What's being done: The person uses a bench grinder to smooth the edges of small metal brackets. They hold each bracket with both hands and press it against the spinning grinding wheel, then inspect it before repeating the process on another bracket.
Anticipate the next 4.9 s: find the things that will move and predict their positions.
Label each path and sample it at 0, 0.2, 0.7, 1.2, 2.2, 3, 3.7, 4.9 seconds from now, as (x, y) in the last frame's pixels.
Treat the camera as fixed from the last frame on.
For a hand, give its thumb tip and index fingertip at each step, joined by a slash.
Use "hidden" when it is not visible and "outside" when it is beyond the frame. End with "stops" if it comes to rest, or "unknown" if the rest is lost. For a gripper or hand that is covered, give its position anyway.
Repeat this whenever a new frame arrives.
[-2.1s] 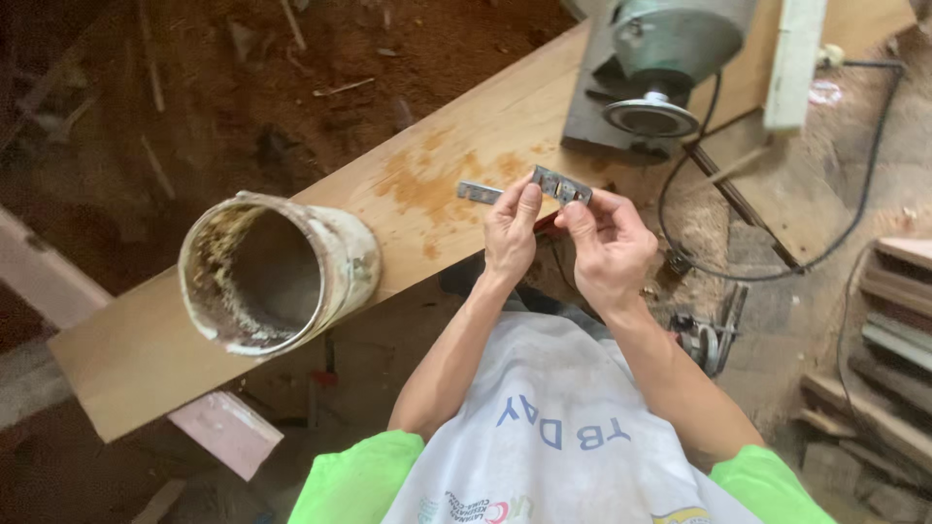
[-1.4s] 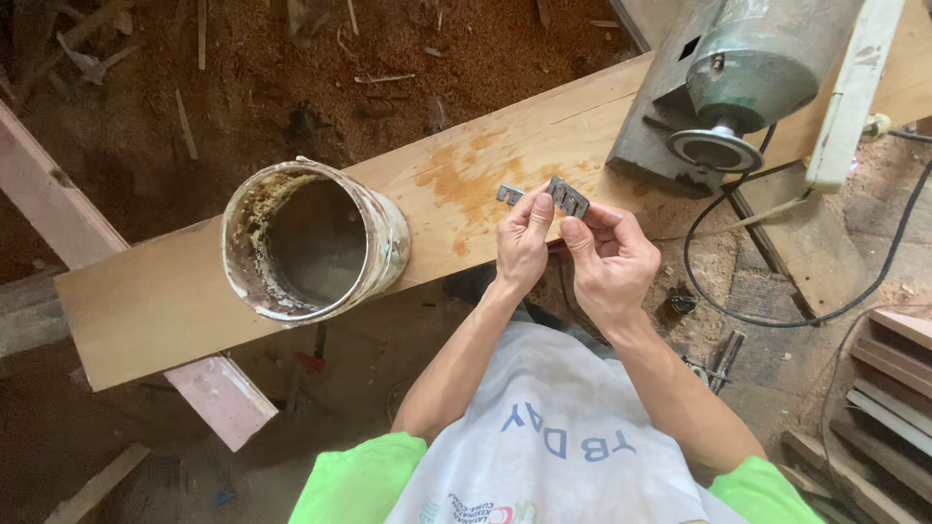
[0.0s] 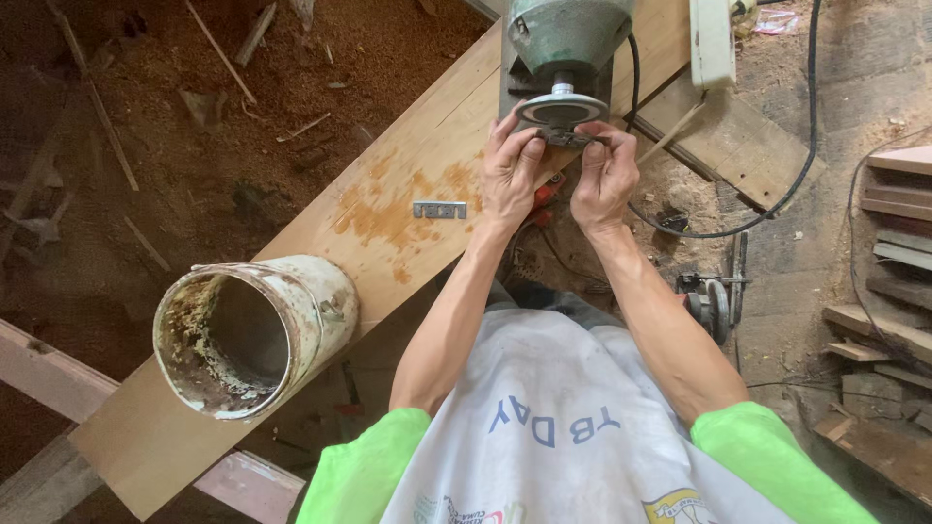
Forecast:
slotted metal bracket: (562, 137) (565, 137) (561, 136) (566, 139) (554, 161) (497, 202) (527, 209) (537, 131)
left hand: (542, 142)/(545, 130) (542, 140)/(540, 128) (540, 140)/(537, 129) (544, 142)/(543, 133) (521, 168)/(523, 151) (482, 206)/(496, 189) (504, 208)/(500, 176) (513, 134)/(515, 115)
right hand: (594, 143)/(594, 132) (595, 142)/(593, 130) (589, 136)/(588, 131) (593, 142)/(591, 137) (575, 166)/(576, 160) (497, 225)/(511, 208) (552, 211)/(561, 204) (557, 132)/(561, 134)

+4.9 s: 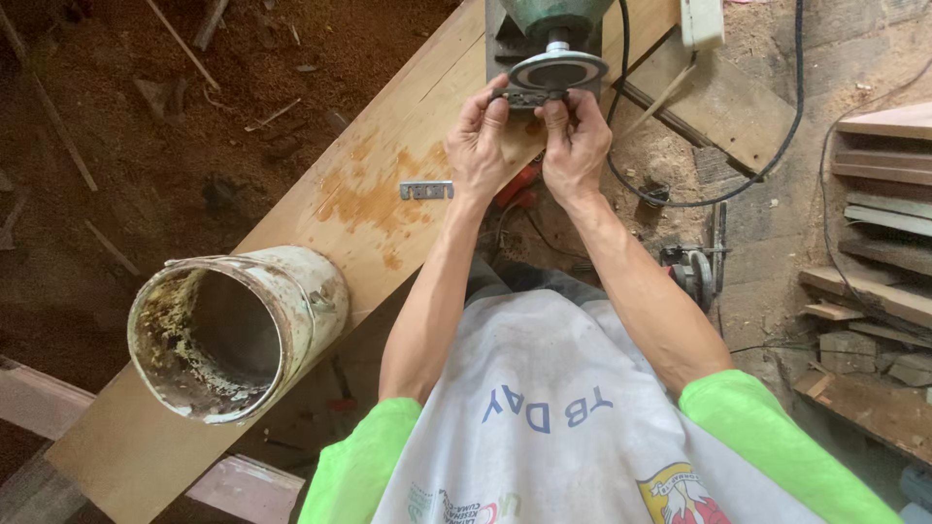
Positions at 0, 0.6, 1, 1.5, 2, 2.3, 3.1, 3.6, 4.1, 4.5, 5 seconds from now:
slotted metal bracket: (527, 99) (548, 97) (538, 97) (534, 98) (547, 98) (544, 98) (486, 146) (438, 187) (442, 188) (446, 189) (487, 185)
left hand: (503, 103)/(504, 83) (527, 103)/(526, 97) (514, 103)/(518, 92) (510, 103)/(516, 93) (524, 102)/(525, 97) (520, 102)/(524, 96) (465, 154)/(463, 139) (426, 192)/(430, 174) (432, 193)/(435, 170) (437, 192)/(433, 166) (463, 187)/(450, 159)
right hand: (549, 98)/(553, 100) (572, 99)/(571, 98) (558, 100)/(562, 102) (554, 99)/(559, 102) (567, 100)/(567, 102) (564, 100)/(567, 104) (511, 146)/(513, 138) (438, 215)/(445, 194) (440, 221)/(448, 196) (452, 221)/(458, 199) (511, 186)/(518, 170)

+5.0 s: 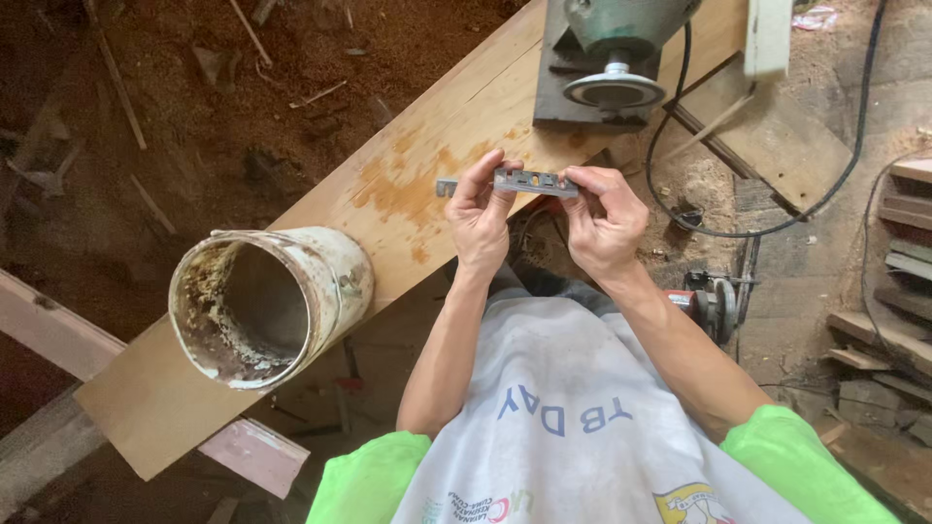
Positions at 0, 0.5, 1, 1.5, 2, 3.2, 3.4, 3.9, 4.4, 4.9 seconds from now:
slotted metal bracket: (536, 182) (559, 121) (566, 112) (585, 115) (572, 112) (592, 116) (594, 116) (568, 117) (501, 176) (503, 186)
left hand: (511, 182)/(501, 153) (528, 124)/(533, 112) (537, 115)/(543, 98) (556, 117)/(559, 105) (540, 115)/(547, 106) (565, 115)/(568, 109) (566, 115)/(567, 111) (539, 122)/(545, 111) (485, 180)/(487, 158) (489, 188)/(497, 166)
right hand: (562, 185)/(571, 170) (581, 128)/(587, 121) (586, 116)/(590, 124) (606, 119)/(606, 118) (590, 118)/(595, 123) (613, 118)/(613, 118) (614, 119)/(614, 119) (591, 119)/(597, 120) (507, 202)/(515, 181) (506, 218)/(514, 194)

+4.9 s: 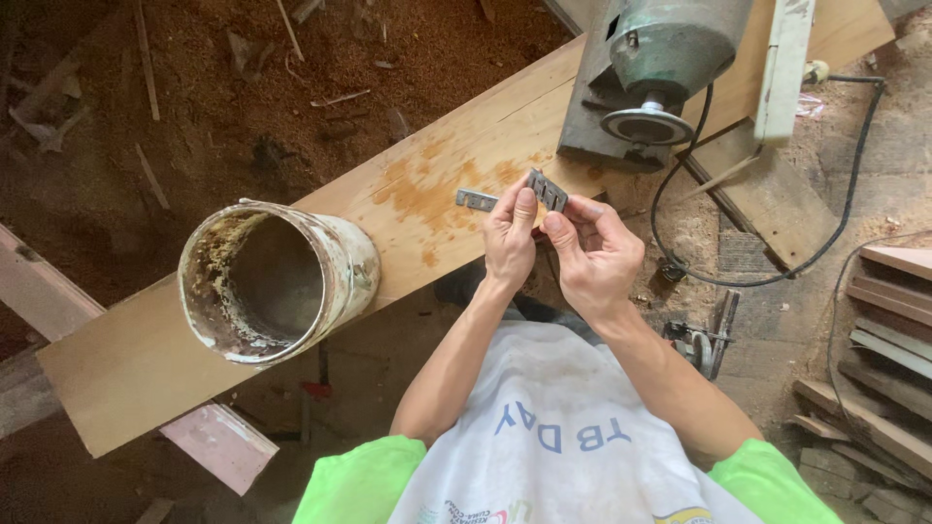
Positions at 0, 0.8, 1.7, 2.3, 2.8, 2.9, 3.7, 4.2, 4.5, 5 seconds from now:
slotted metal bracket: (548, 191) (577, 207) (591, 161) (616, 134) (632, 136) (634, 138) (622, 133) (626, 133) (632, 139) (632, 140)
left hand: (530, 192)/(538, 174) (552, 196)/(547, 160) (561, 161)/(567, 149) (589, 134)/(594, 121) (607, 136)/(607, 129) (612, 133)/(612, 128) (594, 131)/(597, 124) (597, 132)/(600, 127) (611, 132)/(609, 130) (608, 133)/(608, 133)
right hand: (553, 219)/(562, 198) (613, 213)/(621, 211) (621, 166)/(621, 161) (640, 139)/(639, 143) (656, 140)/(652, 141) (659, 142)/(651, 143) (644, 136)/(643, 142) (648, 140)/(645, 143) stops

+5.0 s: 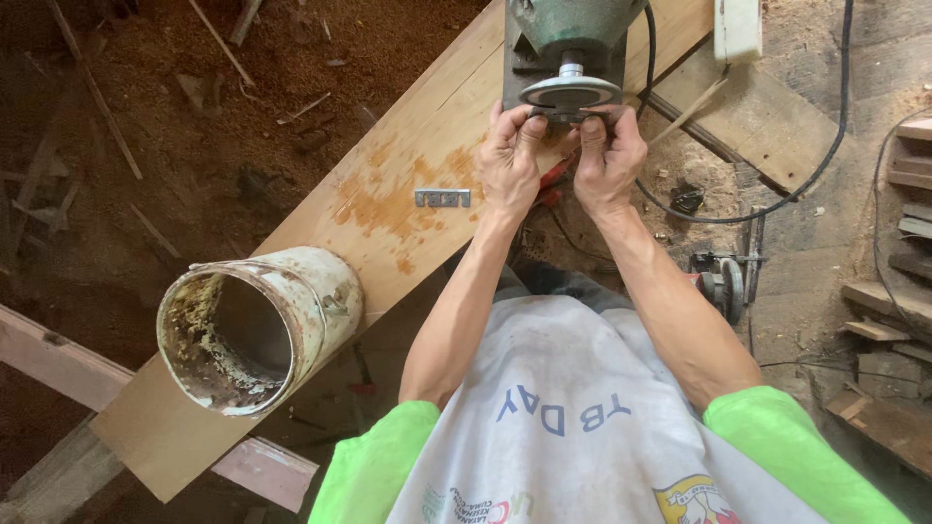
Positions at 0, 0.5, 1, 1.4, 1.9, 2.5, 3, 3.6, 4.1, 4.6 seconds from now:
slotted metal bracket: (566, 116) (554, 113) (570, 115) (575, 118) (569, 116) (553, 116) (275, 303) (195, 248) (614, 139) (642, 140)
left hand: (540, 116)/(542, 113) (523, 116)/(529, 107) (545, 117)/(545, 111) (554, 117)/(552, 113) (542, 116)/(544, 110) (525, 124)/(528, 109) (435, 283)/(432, 270) (391, 267)/(393, 255) (585, 145)/(578, 117) (611, 154)/(610, 130)
right hand: (587, 117)/(590, 116) (573, 114)/(580, 119) (592, 117)/(592, 114) (598, 121)/(598, 118) (591, 118)/(593, 115) (570, 119)/(579, 119) (290, 304)/(279, 296) (200, 263)/(207, 257) (630, 165)/(642, 143) (659, 161)/(675, 134)

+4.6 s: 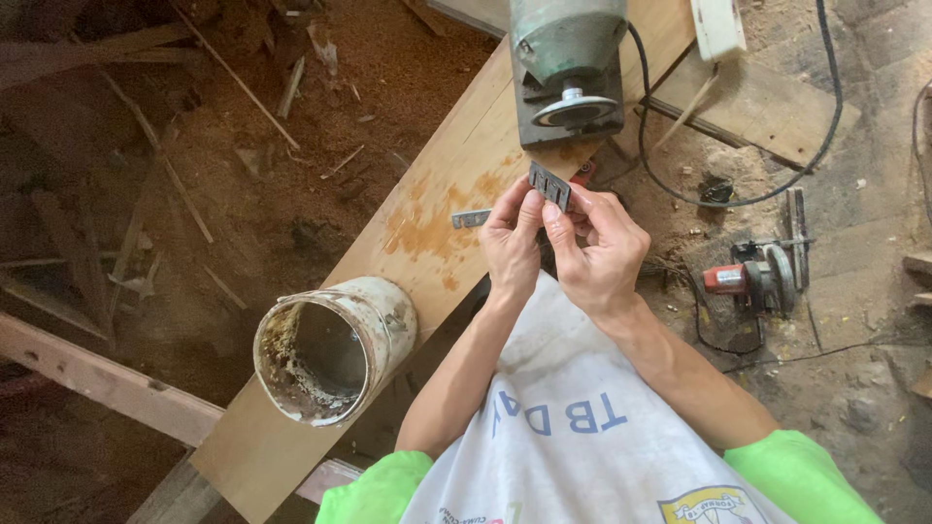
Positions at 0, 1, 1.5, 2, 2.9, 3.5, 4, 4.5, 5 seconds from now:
slotted metal bracket: (549, 185) (560, 192) (582, 205) (571, 197) (556, 121) stops
left hand: (533, 196)/(535, 173) (541, 197)/(535, 174) (550, 212)/(543, 187) (537, 200)/(538, 184) (531, 132)/(528, 121) stops
right hand: (551, 208)/(562, 182) (573, 212)/(584, 192) (599, 208)/(610, 193) (587, 194)/(592, 184) (581, 122)/(587, 112) (578, 118)/(587, 116) (582, 114)/(591, 114) (590, 114)/(596, 113) (582, 119)/(592, 117)

